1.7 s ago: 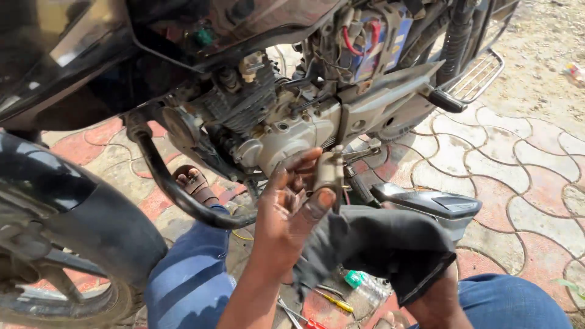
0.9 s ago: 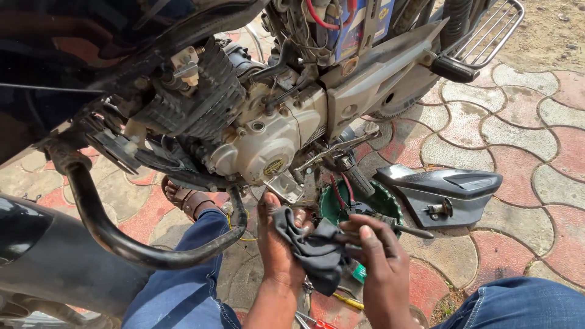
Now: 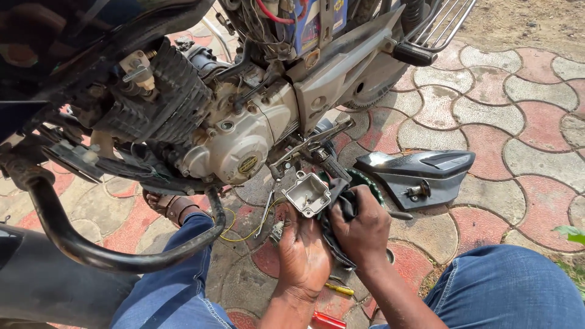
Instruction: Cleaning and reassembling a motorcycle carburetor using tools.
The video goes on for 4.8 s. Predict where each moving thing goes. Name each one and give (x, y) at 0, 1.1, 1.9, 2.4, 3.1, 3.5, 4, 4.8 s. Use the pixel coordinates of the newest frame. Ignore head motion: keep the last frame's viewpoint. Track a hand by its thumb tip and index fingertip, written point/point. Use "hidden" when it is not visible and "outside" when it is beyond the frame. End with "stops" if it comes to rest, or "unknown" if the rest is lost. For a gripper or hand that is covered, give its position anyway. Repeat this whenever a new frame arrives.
dark grey cloth rag: (338, 215) (384, 261) (428, 241) (421, 239) (370, 266) (390, 255) (367, 221) (326, 259)
metal carburetor float bowl: (307, 195) (346, 247) (372, 304) hidden hidden hidden (346, 267) (304, 244)
left hand: (287, 206)/(318, 185) (302, 230)/(344, 210) (382, 286)/(389, 269) (380, 312)/(388, 281) (377, 296)/(391, 274) (389, 301)/(391, 289) (341, 272)/(335, 206) (276, 230)/(297, 189)
right hand: (335, 200)/(348, 197) (384, 206)/(364, 202) (456, 216)/(447, 207) (352, 263)/(369, 262) (306, 315)/(327, 306) (330, 287)/(347, 281) (366, 201)/(360, 204) (331, 227)/(319, 209)

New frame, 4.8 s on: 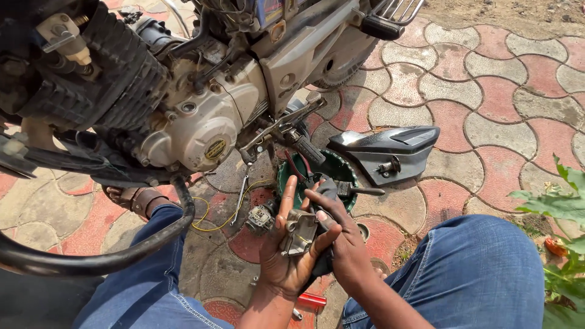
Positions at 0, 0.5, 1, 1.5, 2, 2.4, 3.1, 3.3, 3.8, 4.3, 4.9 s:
dark grey cloth rag: (324, 247) (321, 265) (307, 260) (322, 238) (399, 223) (294, 292) stops
metal carburetor float bowl: (300, 233) (298, 216) (299, 226) (291, 229) (283, 232) (278, 235) (306, 256) (321, 248) (392, 201) (381, 210) (356, 199)
carburetor body with cream float: (261, 218) (261, 218) (261, 218) (261, 218) (261, 218) (261, 218) (261, 218) (261, 218) (276, 234) (275, 239) (272, 235)
left hand: (271, 220)/(289, 178) (271, 203)/(277, 175) (283, 217)/(288, 207) (321, 251)/(316, 243) (326, 236)/(325, 258) (258, 208)/(278, 206) (270, 226)/(319, 229) (284, 237)/(320, 231) (257, 235)/(273, 240) (253, 239)/(273, 242) (254, 234)/(275, 237)
right hand: (325, 214)/(312, 197) (321, 254)/(329, 223) (301, 277)/(316, 239) (323, 229)/(320, 205) (432, 176)/(407, 194) (317, 244)/(321, 233) (311, 227)/(289, 236) (322, 212)/(307, 238) (376, 208)/(372, 201) (395, 173)/(363, 190) (370, 178)/(345, 178)

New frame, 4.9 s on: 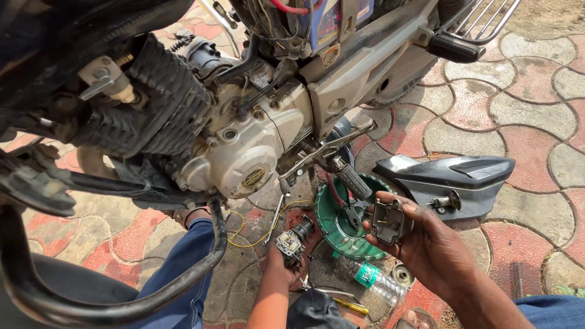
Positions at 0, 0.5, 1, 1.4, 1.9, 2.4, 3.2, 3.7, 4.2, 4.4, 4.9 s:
metal carburetor float bowl: (388, 222) (358, 218) (367, 207) (425, 180) (401, 177) (370, 179) (391, 182) (384, 178) (419, 181) (404, 181) (387, 190)
carburetor body with cream float: (292, 242) (284, 262) (293, 251) (304, 236) (294, 230) (298, 230) stops
left hand: (273, 239)/(295, 245) (257, 260)/(288, 261) unknown
right hand: (407, 202)/(377, 197) (379, 186)/(345, 206) (393, 185)/(352, 187) (463, 164)/(413, 159) (437, 158)/(395, 161) (388, 179)/(370, 155) (424, 166)/(388, 148) (417, 184)/(386, 149) (466, 179)/(387, 177) (449, 170)/(371, 162) (421, 168)/(365, 171)

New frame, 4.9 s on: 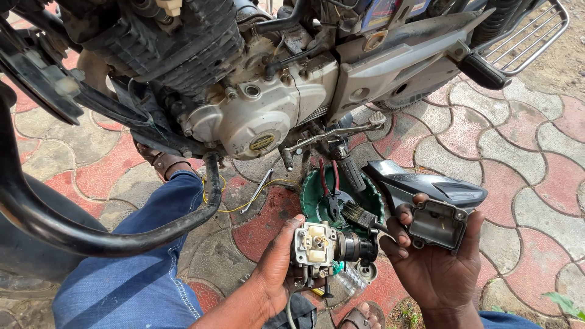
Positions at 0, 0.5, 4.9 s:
metal carburetor float bowl: (437, 225) (377, 239) hidden
carburetor body with cream float: (324, 246) (322, 243) (334, 240)
left hand: (297, 216)/(323, 235) (299, 213)/(320, 232) (312, 210)/(331, 226)
right hand: (482, 212)/(418, 198) (389, 250)/(380, 205) unknown

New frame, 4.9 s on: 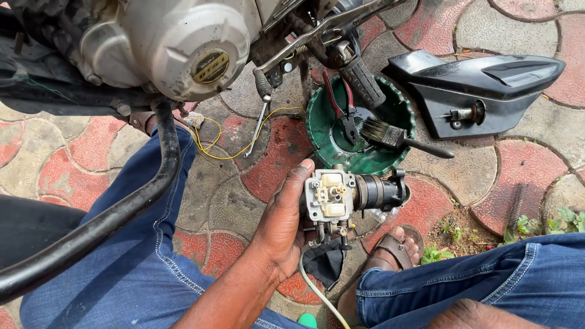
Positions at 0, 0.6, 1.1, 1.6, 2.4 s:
metal carburetor float bowl: hidden hidden (398, 277) (403, 257) (430, 258)
carburetor body with cream float: (342, 196) (343, 199) (336, 207) stops
left hand: (304, 162)/(337, 177) (303, 166)/(340, 179) (303, 171)/(330, 185) (303, 172)/(326, 182) (302, 175)/(324, 190)

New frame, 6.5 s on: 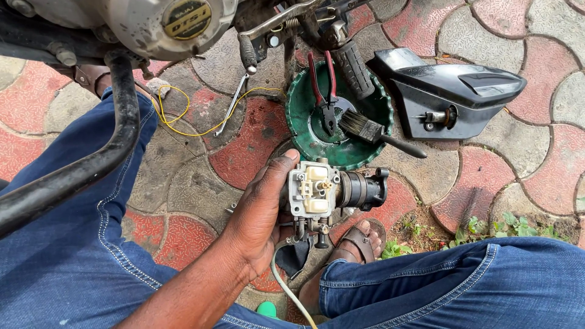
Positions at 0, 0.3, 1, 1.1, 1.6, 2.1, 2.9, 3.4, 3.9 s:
metal carburetor float bowl: hidden hidden (420, 198) (486, 194) outside hidden hidden hidden (407, 168)
carburetor body with cream float: (325, 189) (325, 190) (335, 209) (340, 212) hidden hidden hidden (360, 216) (327, 196)
left hand: (287, 155)/(312, 169) (288, 157)/(311, 169) (301, 167)/(316, 189) (300, 173)/(319, 190) unknown

